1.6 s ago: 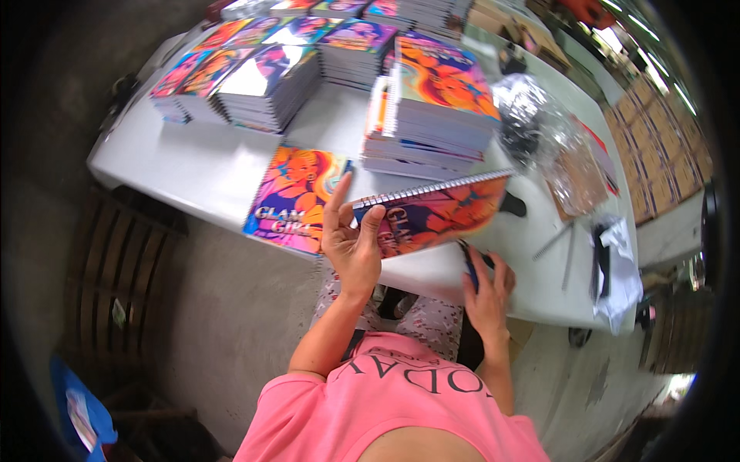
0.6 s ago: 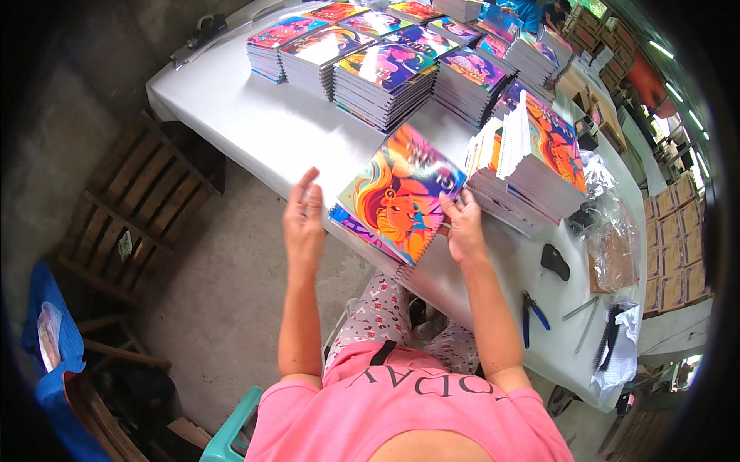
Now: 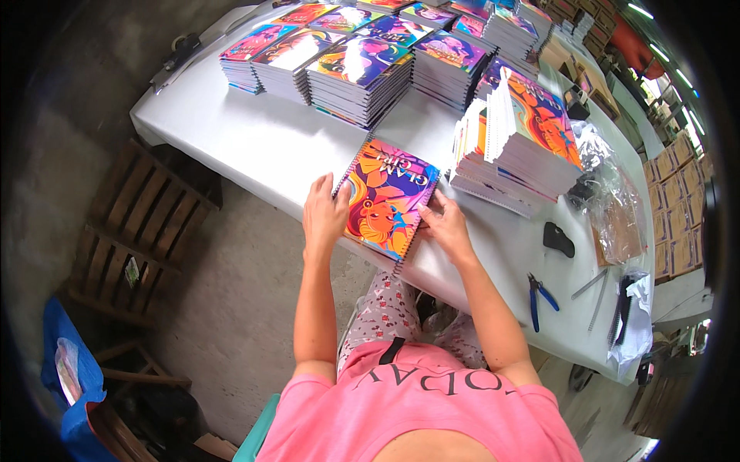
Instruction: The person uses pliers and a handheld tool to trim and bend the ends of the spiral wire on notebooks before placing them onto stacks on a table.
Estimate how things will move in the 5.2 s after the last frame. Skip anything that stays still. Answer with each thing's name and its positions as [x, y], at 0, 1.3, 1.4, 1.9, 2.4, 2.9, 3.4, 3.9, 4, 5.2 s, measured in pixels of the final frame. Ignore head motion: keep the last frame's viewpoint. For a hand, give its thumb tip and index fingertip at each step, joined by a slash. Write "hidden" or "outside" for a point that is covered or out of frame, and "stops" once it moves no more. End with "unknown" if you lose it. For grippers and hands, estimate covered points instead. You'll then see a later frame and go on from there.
Glam Girl spiral notebook: [541, 115] [544, 119] [549, 118] [538, 266] [523, 271] [520, 267] [528, 265] [528, 264] [528, 265] [522, 261]
black handheld pad tool: [558, 239] [558, 239] [558, 239] [558, 239] [558, 239] [558, 239] [558, 239] [558, 239] [558, 239] [585, 321]
black spiral wire coil: [590, 284] [590, 284] [590, 284] [590, 284] [590, 293] [578, 306] [567, 302] [568, 309] [561, 297] [558, 316]
left hand: [346, 185]/[331, 175] [514, 161]/[512, 117] [513, 166]/[513, 119] [539, 287]/[556, 265] [521, 274]/[521, 267] [530, 292]/[520, 265] [541, 288]/[538, 262] [541, 293]/[533, 270] [542, 294]/[532, 271] [541, 300]/[523, 281]
right hand: [418, 206]/[436, 187] [558, 147]/[562, 158] [564, 148]/[575, 151] [550, 298]/[560, 282] [595, 275]/[607, 275] [581, 299]/[582, 288] [563, 300]/[567, 289] [569, 298]/[569, 286] [568, 299]/[564, 288] [572, 300]/[570, 297]

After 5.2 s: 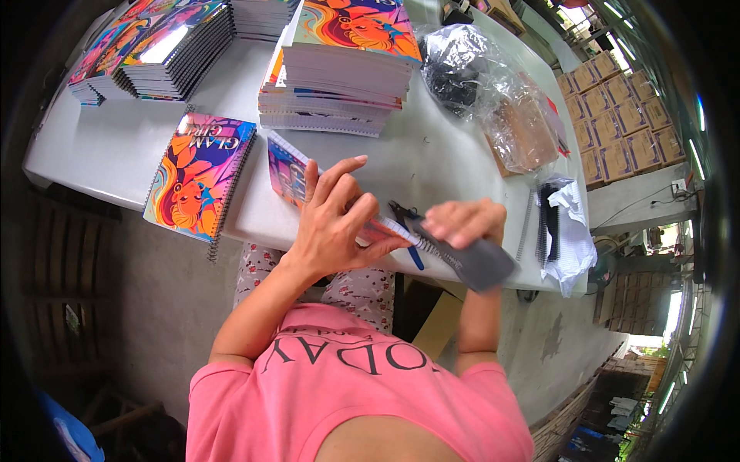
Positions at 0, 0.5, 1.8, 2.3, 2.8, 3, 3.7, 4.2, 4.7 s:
Glam Girl spiral notebook: [330, 196] [333, 200] [335, 199] [330, 195] [331, 191] [349, 203] [363, 208] [364, 213] [371, 207]
black handheld pad tool: [474, 256] [441, 204] [451, 227] [453, 223] [463, 235] [437, 198] [445, 203] [391, 189] [340, 155]
black spiral wire coil: [437, 252] [429, 228] [439, 250] [449, 254] [444, 259] [428, 228] [420, 234] [391, 215] [375, 194]
left hand: [403, 236]/[365, 217] [408, 226]/[399, 210] [410, 233]/[391, 213] [400, 233]/[373, 216] [401, 236]/[378, 176] [374, 217]/[330, 173] [374, 214]/[328, 173] [363, 202]/[318, 151] [361, 199]/[303, 137]
right hand: [448, 230]/[443, 226] [425, 228]/[441, 197] [435, 246]/[445, 219] [457, 231]/[453, 230] [416, 211]/[410, 198] [422, 211]/[423, 200] [412, 194]/[404, 181] [392, 177]/[385, 163] [366, 166]/[350, 146]

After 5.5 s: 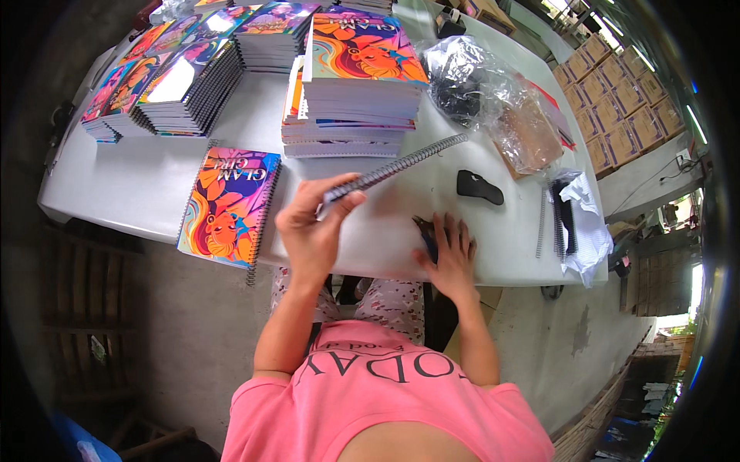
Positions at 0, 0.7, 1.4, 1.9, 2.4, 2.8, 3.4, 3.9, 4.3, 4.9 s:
Glam Girl spiral notebook: [387, 173] [396, 172] [380, 196] [249, 196] [238, 206] [231, 205] [218, 202] stops
Glam Girl spiral notebook: [364, 49] [364, 49] [364, 49] [364, 49] [364, 49] [364, 49] [364, 49] [393, 35] [423, 28] [424, 29]
blue-handled pliers: [429, 236] [411, 239] [444, 245] [452, 236] stops
black spiral wire coil: [399, 165] [406, 173] [383, 156] [205, 164] [200, 191] [198, 189] [191, 189] stops
left hand: [357, 195]/[349, 179] [369, 216]/[378, 187] [298, 191]/[288, 167] [169, 257]/[150, 243] [186, 239]/[183, 229] [174, 242]/[184, 228] [177, 228]/[171, 214] [335, 80]/[310, 60] [359, 50]/[328, 28] [354, 44]/[325, 55]
right hand: [432, 243]/[445, 211] [399, 261]/[399, 229] [443, 253]/[446, 233] [317, 184]/[350, 120] [263, 182]/[286, 140] [249, 182]/[280, 149] [411, 52]/[447, 55] [429, 64]/[443, 59] [462, 79]/[471, 53] [458, 73]/[462, 60]

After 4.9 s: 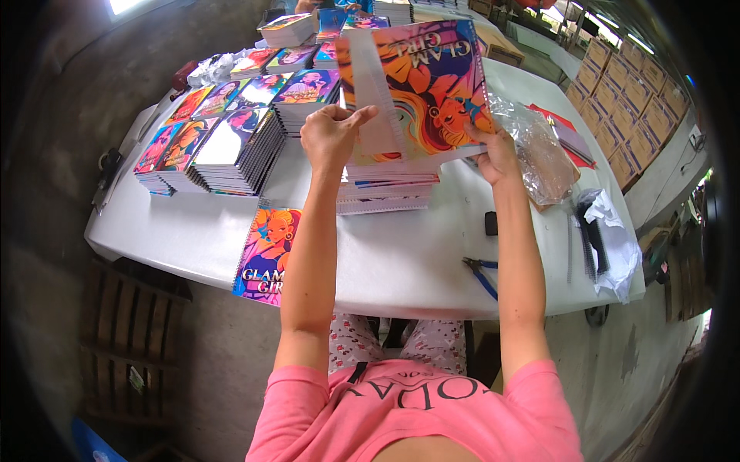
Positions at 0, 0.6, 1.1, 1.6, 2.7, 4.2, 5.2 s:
Glam Girl spiral notebook: [430, 90] [437, 99] [429, 253] [431, 262] [418, 262] [416, 258] [406, 256]
black handheld pad tool: [491, 223] [491, 223] [491, 223] [491, 223] [491, 223] [491, 223] [510, 276]
black spiral wire coil: [569, 249] [569, 249] [569, 249] [569, 249] [567, 226] [504, 281] [510, 304]
left hand: [375, 114]/[353, 124] [367, 117]/[352, 105] [384, 240]/[365, 212] [388, 278]/[375, 247] [455, 279]/[459, 262] [468, 279]/[457, 257] [467, 290]/[444, 273]
right hand: [466, 123]/[469, 110] [465, 115]/[476, 97] [476, 266]/[476, 231] [466, 277]/[496, 233] [563, 233]/[568, 225] [504, 266]/[492, 258] [492, 273]/[490, 271]

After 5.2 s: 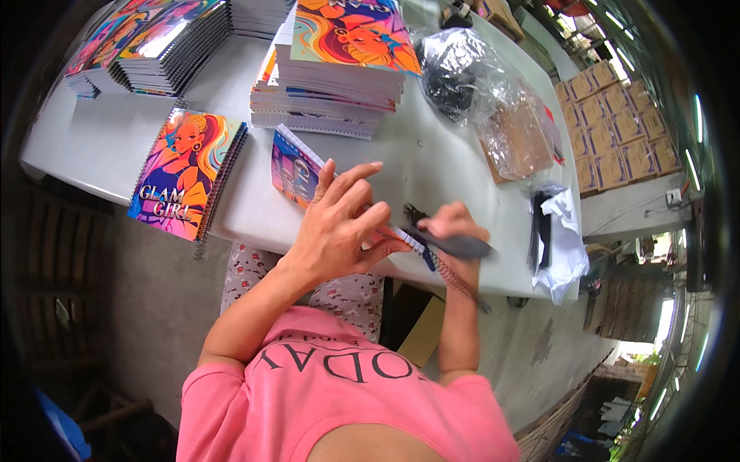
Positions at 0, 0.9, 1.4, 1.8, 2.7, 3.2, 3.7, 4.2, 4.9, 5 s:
Glam Girl spiral notebook: [332, 191] [327, 183] [350, 205] [360, 210] [372, 209] [371, 215] [368, 157] [381, 165] [332, 179] [325, 185]
blue-handled pliers: [419, 231] [419, 231] [419, 231] [419, 231] [419, 231] [421, 227] [422, 224] [381, 225] [428, 234] [441, 227]
black handheld pad tool: [457, 245] [419, 225] [397, 175] [383, 165] [358, 162] [352, 157] [457, 182] stops
black spiral wire coil: [451, 278] [451, 279] [427, 244] [406, 213] [383, 205] [377, 204] [375, 147] [391, 157] [322, 138] [317, 141]
left hand: [401, 248]/[377, 222] [402, 241]/[398, 168] [370, 219]/[333, 174] [376, 211]/[330, 165] [361, 208]/[312, 144] [352, 190]/[313, 145] [328, 176]/[321, 151] [337, 189]/[345, 156] [265, 168]/[247, 134] [242, 171]/[238, 141]
right hand: [437, 236]/[434, 233] [417, 223]/[411, 214] [395, 184]/[390, 169] [394, 183]/[387, 179] [379, 182]/[359, 157] [382, 162]/[359, 140] [425, 239]/[443, 213] [366, 251]/[372, 211] [418, 244]/[434, 219] [432, 237]/[449, 218]

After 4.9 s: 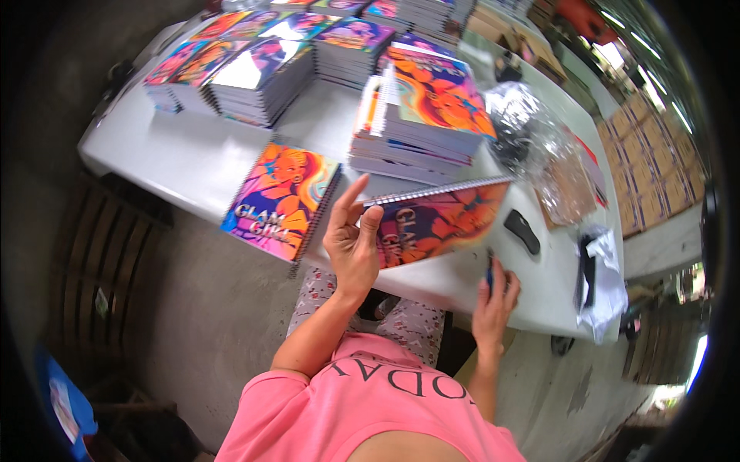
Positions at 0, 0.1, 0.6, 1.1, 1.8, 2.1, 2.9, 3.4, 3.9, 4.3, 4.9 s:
Glam Girl spiral notebook: [437, 222] [437, 225] [322, 223] [290, 162] [284, 198] [276, 192] stops
Glam Girl spiral notebook: [439, 92] [439, 92] [439, 92] [439, 92] [439, 92] [439, 92] [467, 69] [473, 76] [476, 93] [544, 134] [445, 246]
loose Glam Girl cover sheet: hidden hidden hidden hidden hidden hidden hidden [413, 79] [407, 65] [405, 88] [405, 88]
black spiral wire coil: [439, 191] [442, 193] [291, 176] [354, 211] [316, 219] hidden hidden hidden hidden hidden [321, 216]
left hand: [377, 208]/[361, 178] [358, 208]/[352, 182] [205, 247]/[193, 238] [127, 224]/[110, 197] [232, 214]/[229, 207] [348, 151]/[327, 118] [425, 103]/[394, 82] [426, 95]/[406, 97] [408, 88]/[377, 108] [452, 153]/[391, 41] [398, 230]/[392, 222]
right hand: [482, 283]/[496, 262] [492, 279]/[507, 262] [496, 223]/[476, 150] [332, 143]/[355, 107] [320, 185]/[338, 152] [512, 102]/[517, 108] [503, 89]/[499, 83] [508, 104]/[503, 95] [510, 116]/[505, 108] [585, 171]/[583, 152] [482, 254]/[495, 233]

